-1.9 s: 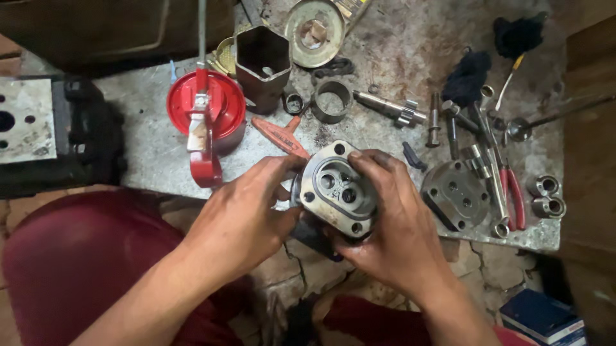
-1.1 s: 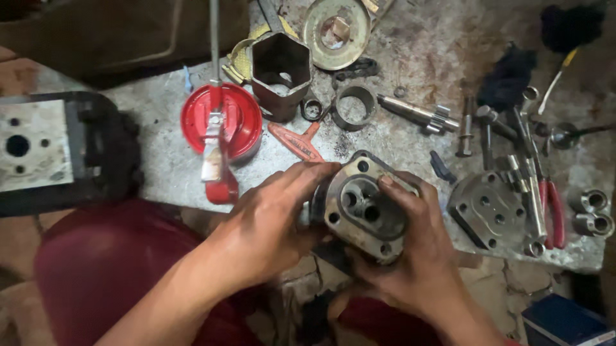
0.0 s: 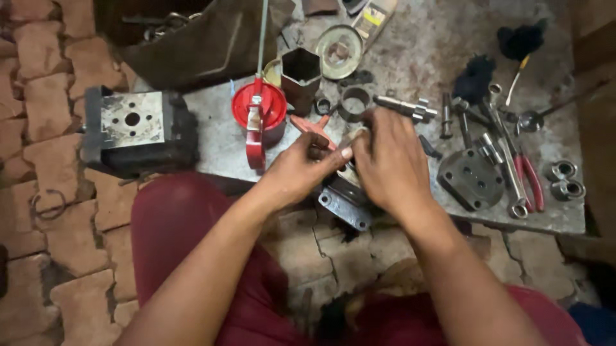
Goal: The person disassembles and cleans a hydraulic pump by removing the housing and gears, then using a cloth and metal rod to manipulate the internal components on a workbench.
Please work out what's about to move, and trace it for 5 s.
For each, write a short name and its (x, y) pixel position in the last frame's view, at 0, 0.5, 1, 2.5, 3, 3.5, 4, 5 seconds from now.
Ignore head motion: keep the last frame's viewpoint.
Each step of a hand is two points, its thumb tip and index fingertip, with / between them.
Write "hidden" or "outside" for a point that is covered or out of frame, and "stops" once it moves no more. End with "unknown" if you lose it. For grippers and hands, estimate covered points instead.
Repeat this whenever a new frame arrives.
steel pump housing: (352, 173) (383, 171) (406, 170) (416, 161) (409, 156) (408, 156) (404, 157) (411, 157)
dark pump mounting flange: (346, 202) (350, 194) (375, 199) (367, 179) (371, 176) (376, 173) (380, 172) (385, 171)
left hand: (344, 157)/(326, 149) (336, 117)/(351, 131) (383, 133)/(392, 122) (369, 124)/(394, 138) (363, 120)/(392, 132) (362, 117)/(389, 127) (363, 120)/(392, 129) (371, 112)/(403, 131)
right hand: (360, 134)/(368, 115) (363, 203)/(409, 126) (383, 200)/(426, 129) (411, 172)/(439, 124) (403, 173)/(437, 120) (392, 180)/(436, 118) (384, 186)/(430, 118) (406, 176)/(436, 124)

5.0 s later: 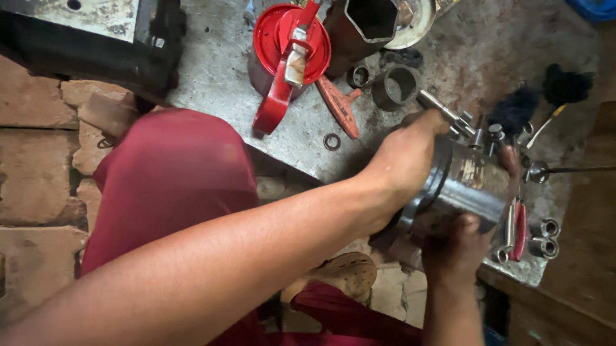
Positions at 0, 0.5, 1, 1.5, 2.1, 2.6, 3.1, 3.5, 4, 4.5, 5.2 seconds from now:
steel pump housing: (466, 190) (472, 183) (474, 189) (396, 173) (395, 174) (385, 178) (388, 206) (384, 206) (377, 195) (361, 180) (372, 166)
dark pump mounting flange: (424, 192) (428, 189) (428, 191) (394, 213) (370, 216) (371, 220) (422, 176) (422, 176) (411, 166) (372, 188) (379, 198)
long-shaft steel gear: (449, 114) (449, 114) (449, 114) (449, 114) (449, 114) (449, 114) (449, 114) (449, 114) (460, 115) outside hidden
left hand: (443, 116)/(455, 150) (460, 135)/(462, 110) (468, 136)/(480, 107) (448, 197)/(423, 133) (395, 149)/(382, 125) (390, 152)/(396, 139) (403, 192)/(395, 144) (396, 186)/(384, 147) (380, 170)/(373, 142) (368, 151)/(363, 130) (379, 136)/(381, 111)
right hand: (479, 223)/(505, 160) (473, 209)/(506, 154) (465, 215)/(500, 163) (359, 231)/(466, 155) (376, 226)/(476, 169) (443, 242)/(484, 190) (436, 244)/(444, 193) (478, 177)/(521, 148) (462, 128)/(482, 107) outside (490, 191)/(511, 194)

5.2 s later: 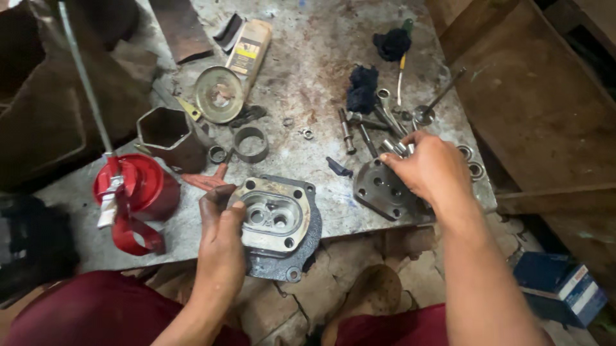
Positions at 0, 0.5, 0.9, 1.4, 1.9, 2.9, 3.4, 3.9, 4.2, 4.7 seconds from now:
steel pump housing: (270, 216) (269, 220) (269, 222) (269, 229) stops
dark pump mounting flange: (281, 240) (283, 244) (280, 248) (289, 269) stops
long-shaft steel gear: hidden hidden (422, 197) (316, 225) (320, 222) (331, 215) (323, 210) (315, 206) (319, 205) (325, 205)
short-shaft steel gear: (397, 150) (397, 144) (395, 167) (256, 217) (241, 201) (252, 236) (263, 220) (261, 222) (263, 223) (258, 216)
dark blue cloth: (362, 89) (362, 89) (362, 89) (362, 89) (365, 83) (272, 213) (298, 196) (276, 197) (295, 204) (289, 210)
left hand: (237, 205)/(235, 182) (234, 208)/(222, 180) (228, 200)/(220, 178) (261, 245)/(253, 198) (252, 221)/(241, 178) (277, 244)/(262, 195) (278, 242)/(267, 203) (273, 241)/(254, 196) (270, 243)/(265, 208) (272, 235)/(276, 216)
right hand: (383, 158)/(407, 144) (385, 156)/(409, 144) (379, 182)/(381, 163) (279, 236)/(264, 208) (353, 94)/(380, 67) (288, 224)/(294, 203) (307, 194)/(307, 172) (273, 213)/(285, 198) (293, 195)/(299, 188) (285, 211)/(288, 202)

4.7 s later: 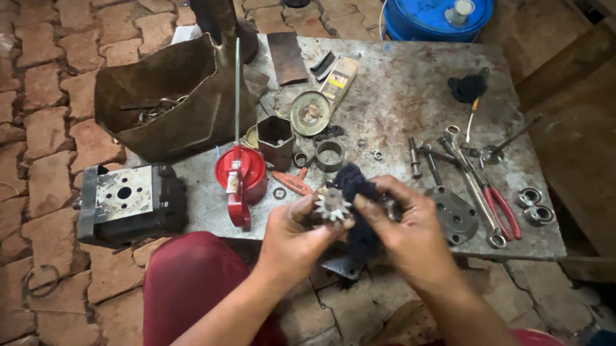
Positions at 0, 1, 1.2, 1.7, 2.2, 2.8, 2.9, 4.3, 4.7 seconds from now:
long-shaft steel gear: (391, 209) (398, 240) (394, 232) (392, 201) (486, 180) (479, 182) (478, 181) (401, 213) (397, 206)
short-shaft steel gear: (332, 206) (352, 227) (348, 218) (331, 204) (328, 207) (329, 206) stops
dark blue cloth: (359, 207) (373, 255) (368, 247) (364, 222) (445, 201) (438, 203) (438, 203) (376, 251) (345, 237)
left hand: (342, 223)/(347, 209) (340, 241)/(350, 201) (338, 233)/(345, 196) (338, 223)/(327, 193) (335, 220)/(323, 191) (336, 223)/(324, 186) (342, 220)/(322, 177) (405, 259)/(398, 233) (369, 233)/(365, 226)
right hand: (357, 205)/(360, 198) (360, 246)/(360, 214) (359, 232)/(362, 206) (356, 201)/(357, 184) (447, 167)/(451, 156) (438, 170)/(444, 157) (437, 171)/(442, 160) (409, 214)/(409, 189) (394, 229)/(393, 179)

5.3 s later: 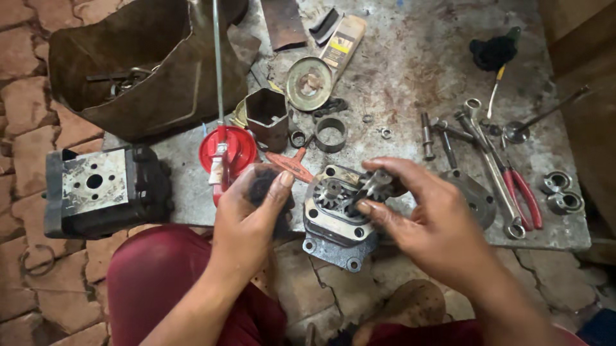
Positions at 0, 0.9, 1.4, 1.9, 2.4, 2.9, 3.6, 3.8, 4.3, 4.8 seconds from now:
steel pump housing: (340, 206) (343, 202) (356, 203) (355, 205) (354, 214) (344, 239) (341, 256) (338, 255) stops
dark pump mounting flange: (337, 245) (337, 241) (361, 240) (348, 246) (344, 259) (330, 281) (334, 294) stops
long-shaft steel gear: (373, 186) (360, 198) (363, 199) (363, 199) (364, 207) (354, 236) (357, 257) (353, 254) (354, 257) (355, 260)
short-shaft steel gear: (330, 194) (330, 194) (330, 194) (330, 194) (336, 196) (328, 220) (329, 240) (331, 248) (319, 254) (317, 253)
dark blue cloth: (269, 192) (272, 189) (415, 143) (396, 140) stops
left hand: (286, 180)/(290, 179) (293, 184)/(291, 175) (331, 180)/(315, 110) (274, 216)/(280, 218) (287, 219)/(304, 228) (293, 228)/(323, 232) (293, 232)/(325, 240) (294, 233)/(324, 244) (298, 233)/(327, 248) (299, 234)/(327, 251)
right hand: (365, 210)/(368, 165) (350, 220)/(361, 177) (396, 161)/(419, 127) (340, 246)/(374, 158) (337, 240)/(370, 168) (333, 270)/(368, 197) (328, 272)/(347, 223) (320, 260)/(336, 229) (331, 264)/(332, 235) (333, 265)/(330, 235)

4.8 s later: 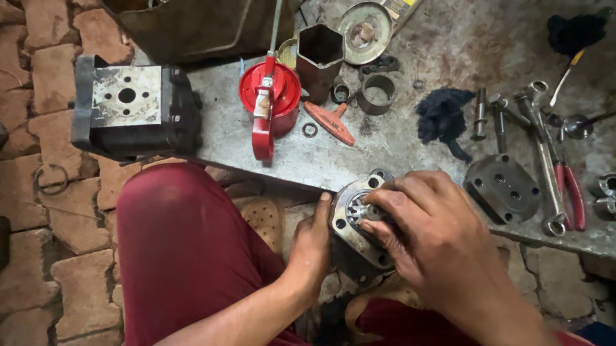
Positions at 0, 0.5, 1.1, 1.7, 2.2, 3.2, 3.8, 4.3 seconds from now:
short-shaft steel gear: (366, 210) (369, 206) (367, 209) (367, 214) (370, 213) (353, 217) (354, 213) (363, 210)
right hand: (370, 228)/(372, 197) (380, 216)/(372, 184) (379, 226)/(367, 194) (380, 224)/(364, 197) (379, 222)/(367, 195) (360, 228)/(359, 198) (353, 232)/(359, 191) (357, 227)/(361, 187)

